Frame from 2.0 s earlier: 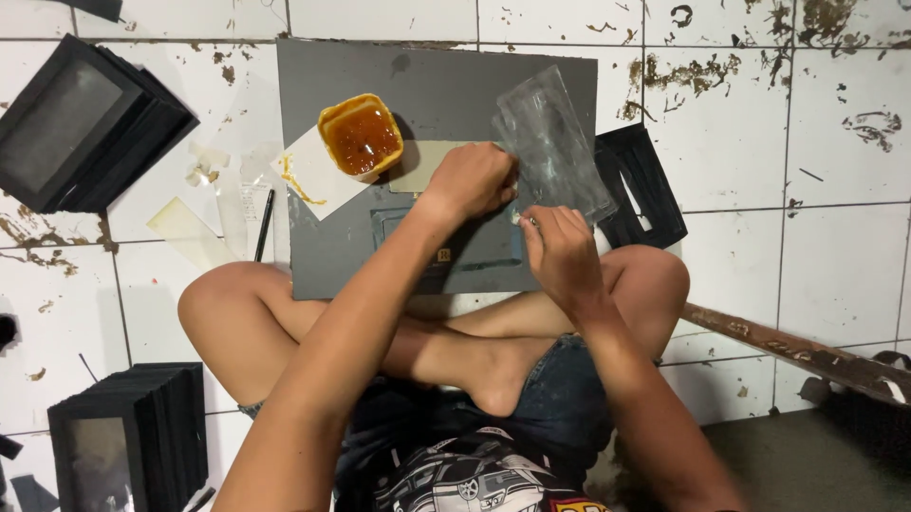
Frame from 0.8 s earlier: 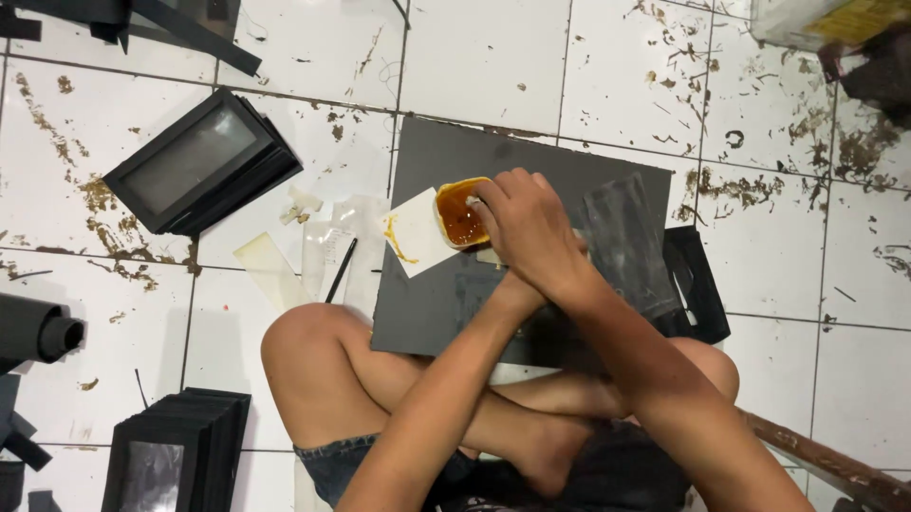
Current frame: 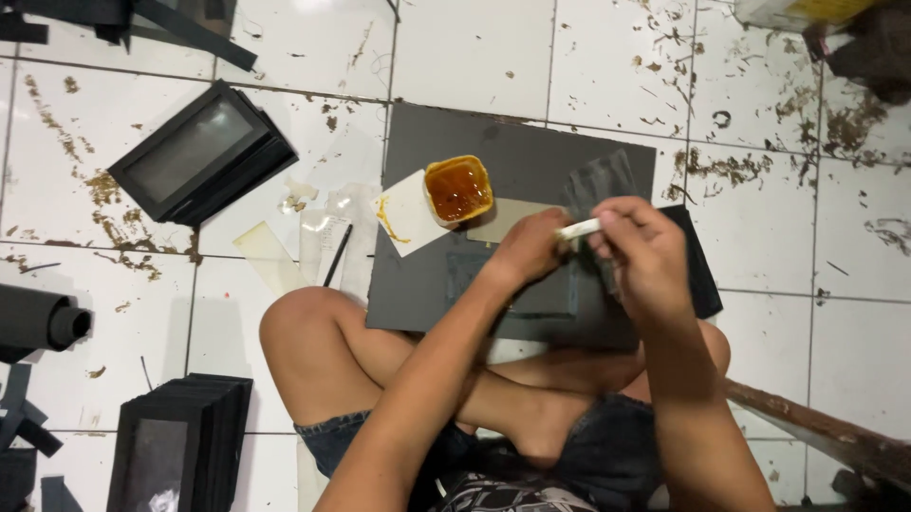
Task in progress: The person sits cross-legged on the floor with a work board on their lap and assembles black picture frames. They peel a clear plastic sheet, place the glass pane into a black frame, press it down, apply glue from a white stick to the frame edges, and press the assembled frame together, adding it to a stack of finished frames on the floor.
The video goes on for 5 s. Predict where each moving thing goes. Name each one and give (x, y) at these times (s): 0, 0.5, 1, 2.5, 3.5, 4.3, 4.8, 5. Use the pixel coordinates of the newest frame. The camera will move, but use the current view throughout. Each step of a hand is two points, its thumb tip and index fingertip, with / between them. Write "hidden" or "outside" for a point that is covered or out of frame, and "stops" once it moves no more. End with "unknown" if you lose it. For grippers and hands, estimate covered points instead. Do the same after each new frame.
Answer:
white glue applicator stick: (579, 229) (587, 274) (575, 308) (590, 309) (601, 315) (596, 312) (616, 295) (585, 271)
left hand: (566, 249)/(564, 238) (553, 252)/(548, 234) (551, 250)/(547, 235) (554, 251)/(548, 248) (549, 250)/(537, 249) (540, 259)/(540, 249) (539, 260)/(535, 246) (535, 259)/(533, 246)
right hand: (606, 217)/(598, 212) (582, 274)/(585, 268) (568, 303)/(570, 303) (586, 304)/(586, 305) (604, 318)/(605, 313) (599, 317)/(599, 308) (621, 298)/(620, 292) (584, 269)/(584, 266)

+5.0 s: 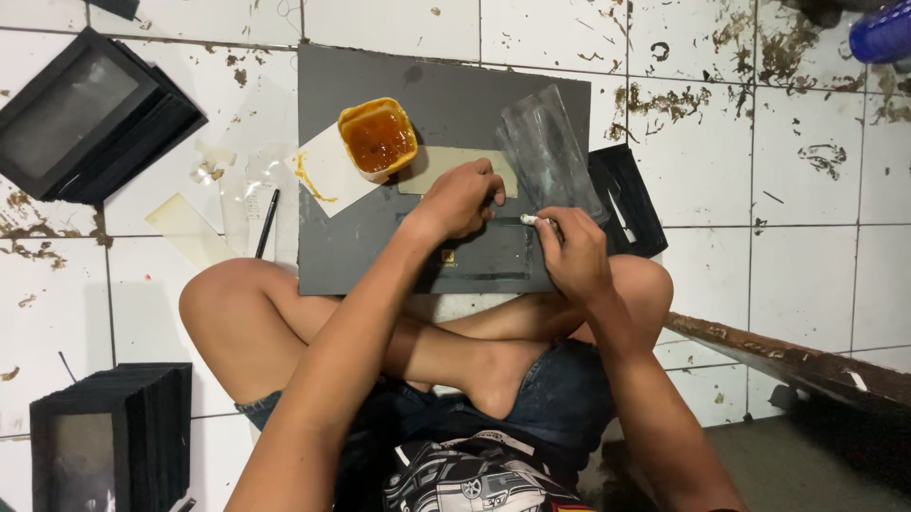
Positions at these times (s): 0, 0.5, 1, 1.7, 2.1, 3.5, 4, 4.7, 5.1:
white glue applicator stick: (537, 220) (533, 247) (556, 277) (577, 275) (485, 169) (466, 145) stops
clear plastic sheet: (551, 156) (551, 156) (551, 156) (551, 156) (551, 156) (551, 156) (614, 181) (507, 280) (491, 281)
left hand: (492, 217)/(489, 203) (490, 213)/(492, 203) (479, 216)/(480, 220) (417, 217)/(426, 211) (384, 276)/(386, 238) (417, 248)/(422, 268) (487, 257)/(500, 267) (429, 293)/(442, 259) (428, 292)/(443, 268)
right hand: (539, 221)/(538, 218) (534, 247)/(536, 245) (571, 279)/(565, 270) (574, 287)/(582, 276) (485, 185)/(494, 176) (611, 215)/(616, 208) (692, 221)/(687, 211) (597, 278)/(592, 265) (554, 280)/(549, 270)

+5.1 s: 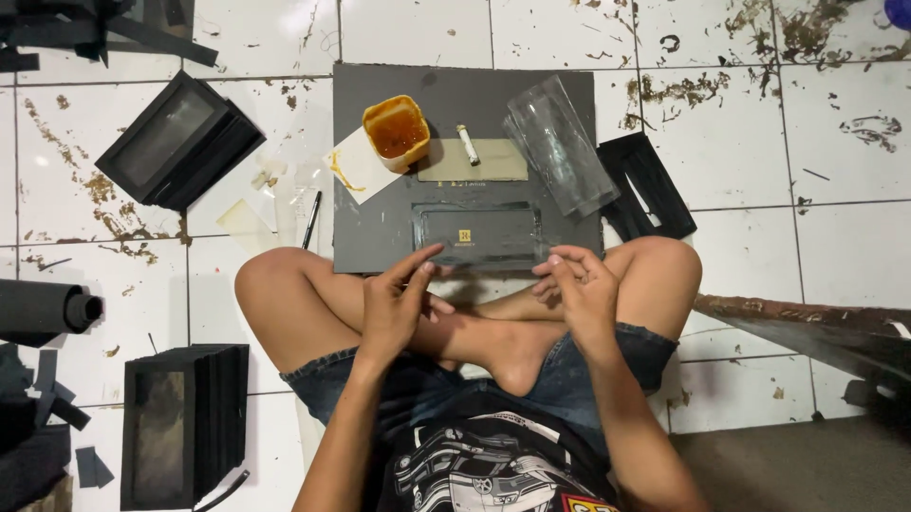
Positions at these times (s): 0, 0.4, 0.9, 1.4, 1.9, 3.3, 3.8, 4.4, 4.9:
clear plastic sheet: (492, 262) (495, 258) (492, 248) (394, 234) (328, 261) (330, 253) (451, 259) (490, 240) (476, 234)
left hand: (427, 267)/(441, 246) (419, 241)/(433, 225) (420, 231)/(433, 216) (331, 233)/(337, 216) (251, 289)/(254, 271) (262, 275)/(269, 257) (382, 243)/(391, 228) (424, 223)/(434, 210) (413, 227)/(422, 211)
right hand: (558, 259)/(554, 251) (571, 262)/(564, 251) (564, 239)/(557, 228) (551, 242)/(554, 220) (536, 255)/(542, 224) (538, 262)/(541, 237) (568, 249)/(567, 232) (573, 228)/(565, 219) (713, 238)/(673, 263)

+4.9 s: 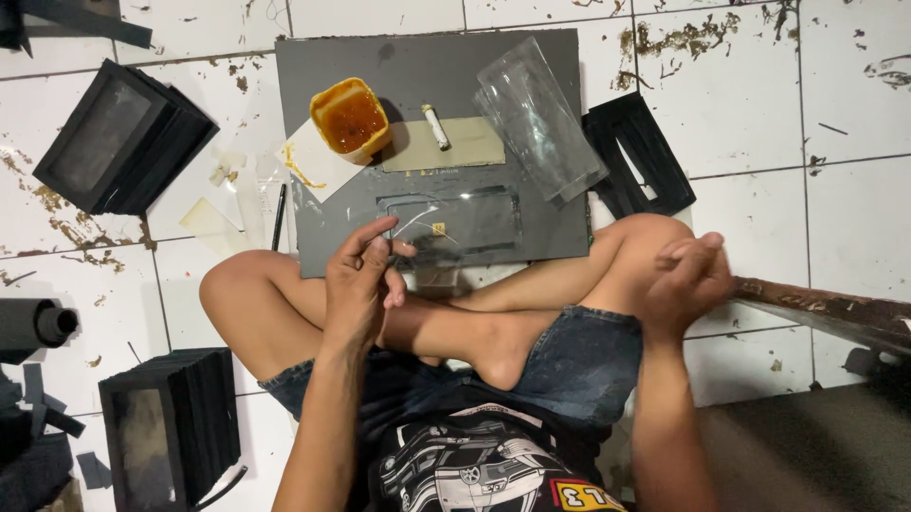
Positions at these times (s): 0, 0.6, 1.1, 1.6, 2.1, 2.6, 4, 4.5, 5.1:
left hand: (380, 240)/(390, 219) (397, 242)/(410, 224) (395, 232)/(408, 214) stops
right hand: (719, 236)/(673, 262) (564, 245)/(570, 214) (528, 235)/(534, 202) (526, 239)/(531, 206) (553, 233)/(551, 210) (556, 234)/(557, 216) (552, 234)/(552, 216) (551, 234)/(552, 216) (531, 244)/(527, 223)

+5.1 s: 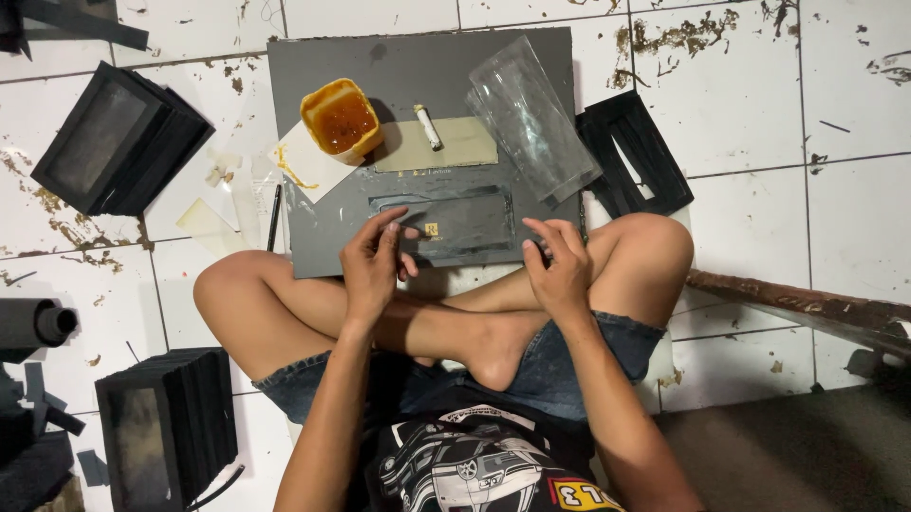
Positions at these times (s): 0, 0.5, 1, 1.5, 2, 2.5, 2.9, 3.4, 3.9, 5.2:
clear plastic sheet: (458, 230) (452, 229) (447, 229) (443, 227) stops
left hand: (389, 224)/(405, 209) (390, 224)/(402, 208) (394, 223)/(400, 205) (378, 232)/(382, 214) (362, 240)/(365, 220) (343, 236)/(348, 217) (414, 233)/(402, 191) (437, 235)/(418, 184) (441, 233)/(418, 183) (443, 241)/(422, 187)
right hand: (526, 243)/(521, 223) (519, 241)/(511, 220) (515, 242)/(507, 225) (514, 240)/(507, 223) (513, 241)/(506, 224) (511, 243)/(507, 226) (467, 245)/(473, 199) (428, 241)/(440, 190) (449, 231)/(471, 180) (453, 226)/(472, 176)

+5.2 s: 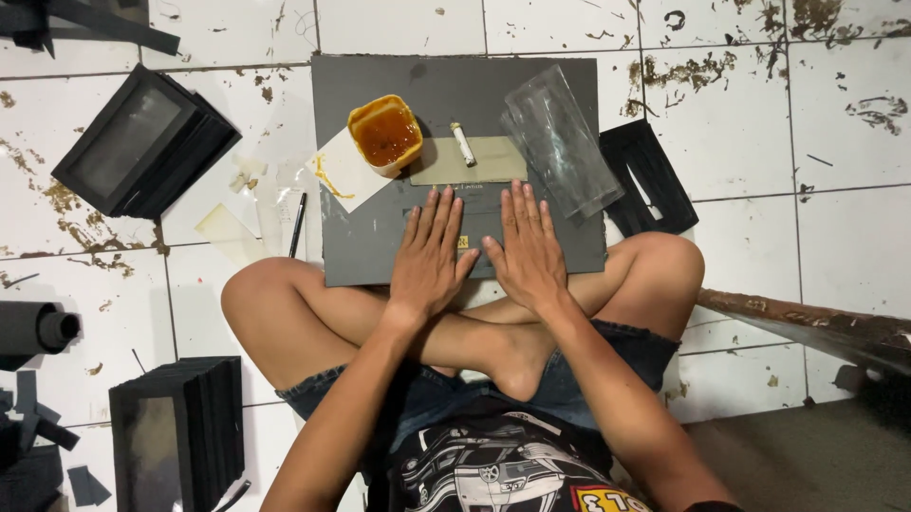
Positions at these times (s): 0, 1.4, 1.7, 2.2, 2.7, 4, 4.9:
clear plastic sheet: (474, 235) (486, 234) (485, 231) (533, 222) (485, 222) (482, 217) (477, 217)
black picture frame: (474, 235) (474, 235) (485, 231) (534, 222) (485, 222) (482, 218) (477, 218)
left hand: (477, 252)/(459, 200) (423, 234)/(421, 203) (425, 217)/(418, 205) (475, 236)/(480, 233) (417, 289)/(421, 256) (472, 231)/(459, 188) (449, 219)/(426, 179)
right hand: (486, 238)/(505, 192) (575, 261)/(576, 242) (573, 256)/(573, 238) (587, 223)/(598, 189) (554, 257)/(534, 233) (455, 242)/(469, 190) (497, 229)/(517, 184)

